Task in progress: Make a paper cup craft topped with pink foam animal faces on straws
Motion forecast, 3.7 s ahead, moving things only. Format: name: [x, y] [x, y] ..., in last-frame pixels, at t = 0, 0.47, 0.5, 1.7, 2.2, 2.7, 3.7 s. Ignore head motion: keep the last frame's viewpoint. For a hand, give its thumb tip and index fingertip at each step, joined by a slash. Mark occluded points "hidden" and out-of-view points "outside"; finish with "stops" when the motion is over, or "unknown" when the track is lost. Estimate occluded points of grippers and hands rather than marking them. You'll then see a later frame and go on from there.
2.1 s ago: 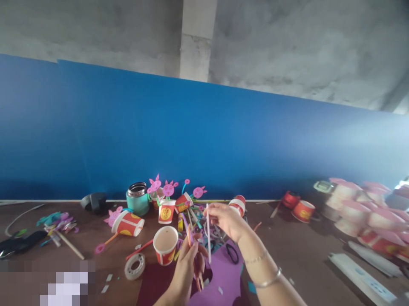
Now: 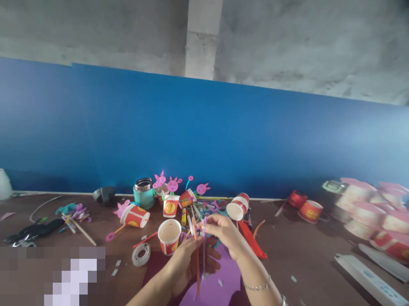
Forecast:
purple plastic straw: [204, 247] [204, 255] [204, 255] [206, 252] [201, 252] [202, 252] [201, 256]
orange plastic straw: [197, 259] [199, 264] [199, 264] [191, 237] [198, 250] stops
left hand: [203, 234]/[214, 241] [206, 242]/[223, 257] [206, 243]/[224, 258] [194, 228]/[198, 228] [204, 233]/[207, 237] [204, 232]/[205, 235] [204, 233]/[206, 239]

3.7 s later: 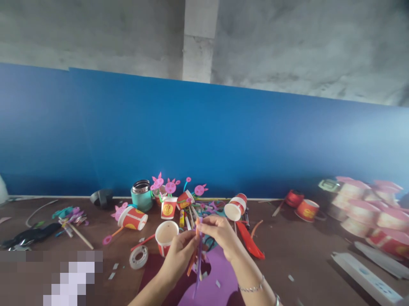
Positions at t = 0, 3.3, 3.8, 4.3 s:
purple plastic straw: [199, 257] [190, 262] [190, 259] [191, 257]
orange plastic straw: [194, 251] [198, 239] [196, 236] [199, 238]
roll of clear tape: [138, 257] [211, 246] stops
left hand: [202, 234]/[203, 240] [214, 243]/[212, 242] [211, 242]/[207, 234] [214, 245]/[212, 243]
right hand: [197, 224]/[197, 228] [214, 242]/[209, 247] [213, 244]/[204, 238] unknown

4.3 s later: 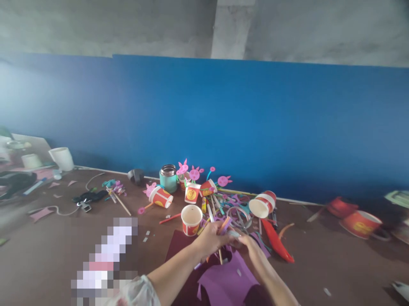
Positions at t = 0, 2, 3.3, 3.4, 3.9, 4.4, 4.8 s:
left hand: [240, 237]/[236, 234] [234, 230]/[232, 230] [236, 231]/[233, 232] [234, 230]/[232, 228] [239, 234]/[236, 235] stops

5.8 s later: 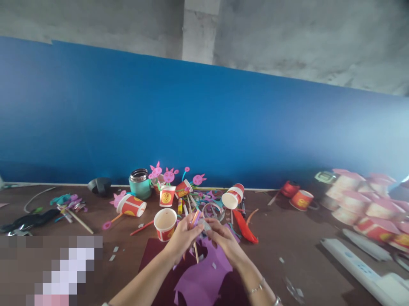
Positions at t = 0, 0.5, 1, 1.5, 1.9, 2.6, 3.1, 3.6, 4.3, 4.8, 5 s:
purple plastic straw: [189, 238] [192, 233] [193, 230] [194, 230] [187, 246] [196, 235] stops
orange plastic straw: [193, 221] [193, 223] [194, 223] [195, 223] [194, 224] [199, 231] [199, 231] [199, 226] [200, 230] [200, 231] hidden
roll of clear tape: [206, 228] [207, 229] [208, 231] [209, 233] [215, 229] [216, 239] [215, 239] [217, 239] [214, 238] [214, 238] [214, 235]
left hand: [206, 224]/[203, 219] [206, 227]/[203, 227] [204, 226]/[202, 232] [204, 227]/[202, 233] [204, 220]/[204, 226] [209, 229]/[206, 246] [208, 231]/[206, 247] [202, 227]/[202, 241] [204, 228]/[204, 245] [203, 231]/[204, 244] [206, 233]/[206, 245]
right hand: [207, 230]/[202, 228] [207, 234]/[209, 233] [209, 232]/[208, 227] [207, 233]/[204, 232] [215, 221]/[214, 225] [208, 225]/[209, 232] [206, 226]/[210, 232] [210, 225]/[213, 235] [207, 224]/[208, 232] [207, 225]/[207, 231] [209, 226]/[207, 223]

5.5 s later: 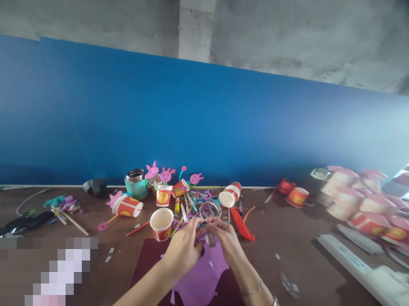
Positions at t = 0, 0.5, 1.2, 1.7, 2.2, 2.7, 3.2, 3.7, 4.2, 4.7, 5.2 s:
purple plastic straw: [190, 234] [187, 226] [183, 217] [182, 217] [182, 217] [179, 231] [178, 238] [179, 239] [174, 246] [174, 228] [167, 232]
roll of clear tape: [212, 238] [204, 230] [194, 211] [196, 212] [197, 214] [196, 213] [199, 212] [201, 213] [200, 219] [199, 214] [197, 213]
left hand: [199, 240]/[203, 224] [194, 228]/[201, 217] [183, 219]/[187, 217] [184, 209]/[185, 221] [187, 211]/[185, 223] [188, 209]/[189, 218] [191, 209]/[189, 219] [193, 208]/[191, 222] [192, 213]/[190, 228] [192, 223]/[194, 206] [188, 217]/[194, 207]
right hand: [207, 224]/[208, 231] [208, 221]/[206, 216] [190, 215]/[188, 200] [194, 216]/[190, 203] [195, 216]/[190, 203] [195, 217]/[191, 204] [198, 215]/[194, 200] [201, 217]/[194, 203] [201, 219]/[189, 206] [201, 213]/[194, 207] [195, 218]/[190, 199]

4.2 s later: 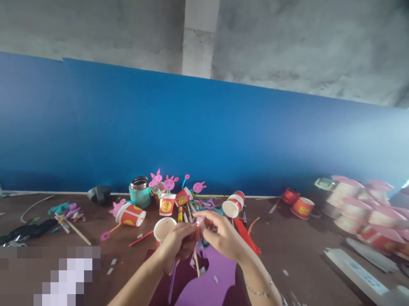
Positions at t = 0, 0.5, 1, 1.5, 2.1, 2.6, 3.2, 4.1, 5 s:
purple plastic straw: [179, 258] [179, 239] [171, 242] [188, 222] [189, 221] [189, 224] [185, 256] [179, 252] [177, 256]
left hand: [197, 223]/[195, 239] [197, 234]/[199, 216] [193, 227]/[199, 217] [191, 222]/[193, 219] [197, 217]/[195, 223] [196, 217]/[196, 225] [198, 219]/[195, 225] [193, 223]/[195, 221] [200, 221]/[201, 221]
right hand: [205, 230]/[193, 215] [206, 223]/[199, 216] [201, 229]/[195, 208] [201, 232]/[194, 211] [204, 227]/[199, 208] [206, 227]/[198, 210] [201, 228]/[195, 211] stops

